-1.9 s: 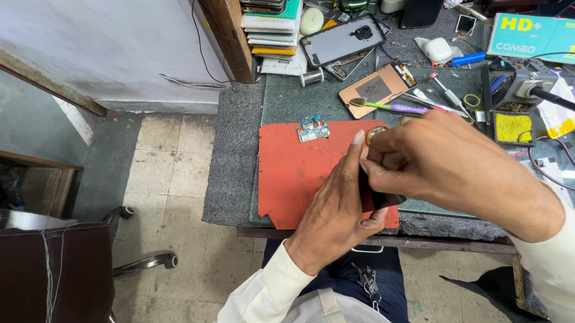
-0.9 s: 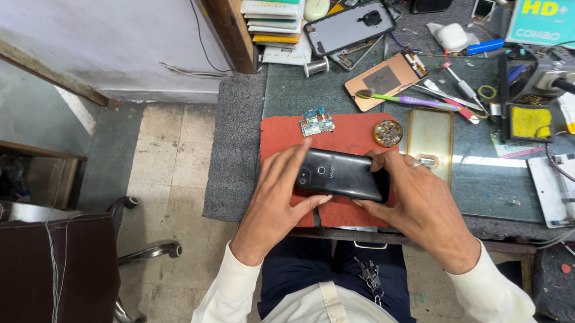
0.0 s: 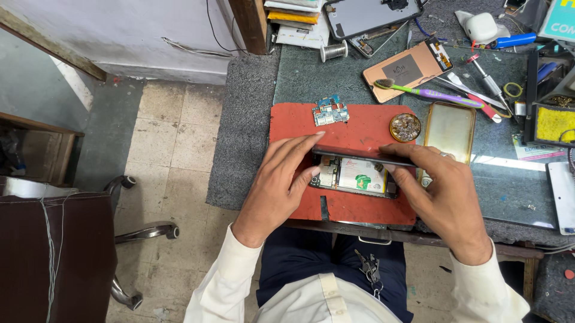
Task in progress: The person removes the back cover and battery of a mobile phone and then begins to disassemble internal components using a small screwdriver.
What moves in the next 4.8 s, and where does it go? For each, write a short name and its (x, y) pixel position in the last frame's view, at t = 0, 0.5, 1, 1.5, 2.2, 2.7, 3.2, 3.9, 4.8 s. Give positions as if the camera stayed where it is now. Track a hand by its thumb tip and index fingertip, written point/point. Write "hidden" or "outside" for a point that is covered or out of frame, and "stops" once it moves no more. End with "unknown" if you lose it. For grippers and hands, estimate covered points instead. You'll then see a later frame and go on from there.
black phone back cover: (363, 157) (367, 144) (479, 152) (455, 146) stops
small silver screwdriver with pink cap: (491, 83) (491, 83) (491, 83) (491, 83) (491, 83) (491, 83) (466, 125) (430, 183) (408, 187)
left hand: (321, 170)/(319, 132) (310, 154)/(309, 118) (313, 157)/(313, 128) (315, 157)/(319, 134) (317, 156)/(319, 134) (326, 163)/(322, 132) (315, 157)/(322, 132) (309, 155)/(321, 137) unknown
right hand: (395, 169)/(390, 147) (401, 153)/(399, 140) (490, 177)/(515, 150) (439, 179)/(469, 152) (433, 179)/(454, 153) (510, 87)/(506, 68) (517, 84)/(513, 65) (419, 172)/(421, 165) (404, 182)/(400, 162)

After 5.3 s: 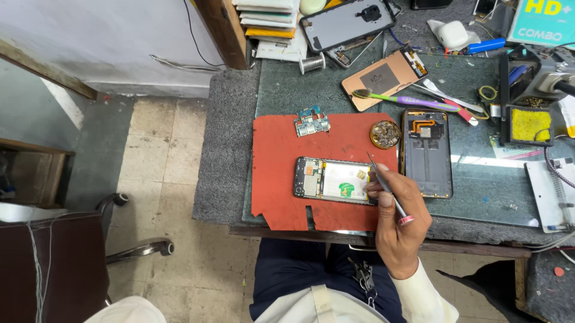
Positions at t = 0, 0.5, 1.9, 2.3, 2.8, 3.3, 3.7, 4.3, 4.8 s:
small silver screwdriver with pink cap: (387, 190) (385, 192) (382, 180) (383, 180) (382, 178) (385, 180) (385, 179) (367, 136) (333, 125)
right hand: (382, 190)/(380, 168) (376, 190)/(377, 167) (368, 189)/(369, 174) (369, 189)/(369, 173) (367, 187)/(368, 171) (372, 186)/(373, 168) (372, 185)/(372, 167) (365, 163)/(357, 141) (355, 155)/(338, 131)

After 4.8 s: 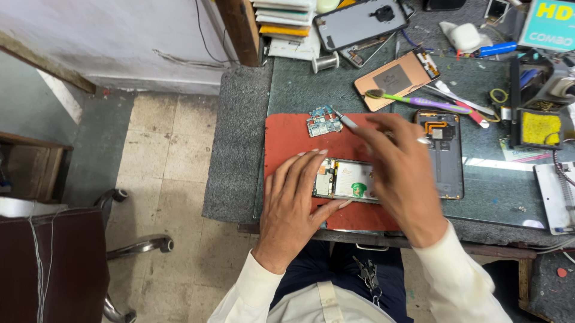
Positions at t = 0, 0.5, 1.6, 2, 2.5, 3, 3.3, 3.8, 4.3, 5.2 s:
white phone battery with green tab: (354, 180) (357, 179) (358, 177) (357, 178) (357, 178) (357, 178) (357, 178) (358, 178) (358, 178) (370, 171)
left hand: (347, 205)/(321, 152) (343, 203)/(324, 153) (343, 202)/(327, 152) (343, 200)/(328, 154) (342, 200)/(330, 180) (342, 199)/(329, 186) (343, 198)/(329, 186) (344, 199)/(333, 180) (343, 202)/(330, 172) (345, 200)/(328, 156)
right hand: (371, 154)/(356, 130) (370, 202)/(369, 183) (364, 200)/(361, 187) (364, 195)/(361, 190) (362, 196)/(365, 193) (361, 194)/(364, 191) (362, 194)/(364, 191) (363, 194)/(365, 191) (363, 194)/(365, 191) (379, 185)/(378, 183)

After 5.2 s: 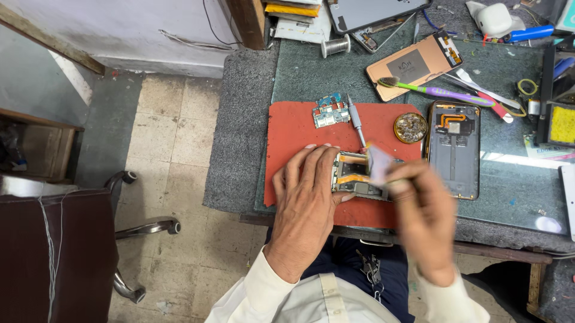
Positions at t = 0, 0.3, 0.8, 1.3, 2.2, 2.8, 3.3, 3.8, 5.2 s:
white phone battery with green tab: (380, 165) (393, 158) (485, 163) (473, 155) stops
left hand: (351, 195)/(335, 148) (351, 196)/(333, 147) (351, 199)/(334, 146) (349, 204)/(329, 144) (348, 205)/(339, 159) (348, 194)/(321, 136) (349, 180)/(337, 131) (342, 166)/(336, 135) (335, 169)/(319, 123)
right hand: (389, 180)/(388, 178) (404, 173)/(404, 173) (500, 175)/(505, 179) (457, 161)/(467, 156) (378, 188)/(389, 161) (397, 196)/(386, 177) (379, 187)/(380, 166) (373, 183)/(377, 169) (381, 184)/(366, 185)

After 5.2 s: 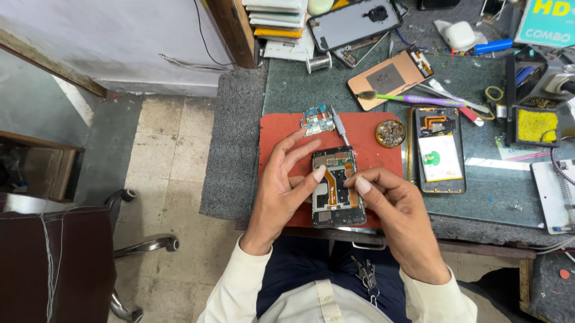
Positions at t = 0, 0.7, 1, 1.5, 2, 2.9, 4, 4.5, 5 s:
black smartphone body: (337, 187) (331, 187) (323, 178) (324, 176) (324, 171) stops
small silver screwdriver with pink cap: (341, 127) (341, 127) (341, 127) (349, 128) (400, 163) (380, 163) (371, 162) stops
left hand: (319, 174)/(303, 133) (313, 194)/(296, 155) (341, 212)/(331, 164) (344, 206)/(328, 159) (355, 202)/(341, 155) (359, 200)/(349, 161) stops
right hand: (362, 186)/(349, 188) (362, 185)/(351, 169) (355, 165)/(359, 158) (350, 136)/(357, 124) (397, 171)/(403, 161) (382, 173)/(395, 136) (371, 173)/(376, 146) (377, 171)/(380, 143) (376, 164)/(373, 140)

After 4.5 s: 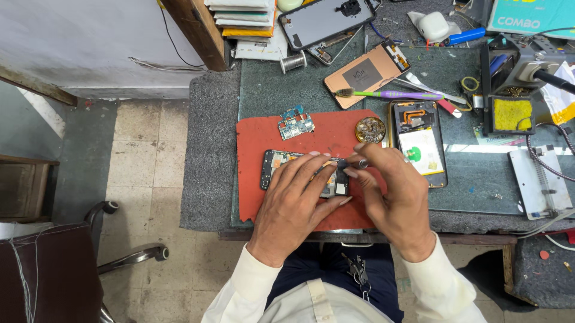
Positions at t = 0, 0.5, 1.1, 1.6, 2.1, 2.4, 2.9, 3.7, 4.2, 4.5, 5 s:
small silver screwdriver with pink cap: (357, 163) (353, 163) (354, 163) (351, 164) (346, 164) (352, 164) (354, 166) (348, 175) (356, 168) (354, 174) (355, 163)
left hand: (343, 201)/(331, 163) (344, 201)/(330, 163) (344, 200)/(331, 164) (344, 200)/(331, 163) (344, 200)/(331, 164) (344, 201)/(331, 164) (345, 202)/(330, 164) (345, 187)/(344, 165) (346, 182)/(342, 167) (340, 179)/(341, 168) (339, 176)/(341, 166)
right hand: (359, 171)/(361, 144) (358, 164)/(353, 141) (361, 163)/(354, 138) (354, 163)/(351, 140) (350, 172)/(345, 141) (369, 163)/(354, 132) (369, 163)/(353, 134) (367, 168)/(352, 143) (374, 169)/(356, 143) (368, 171)/(354, 146) (368, 165)/(355, 130)

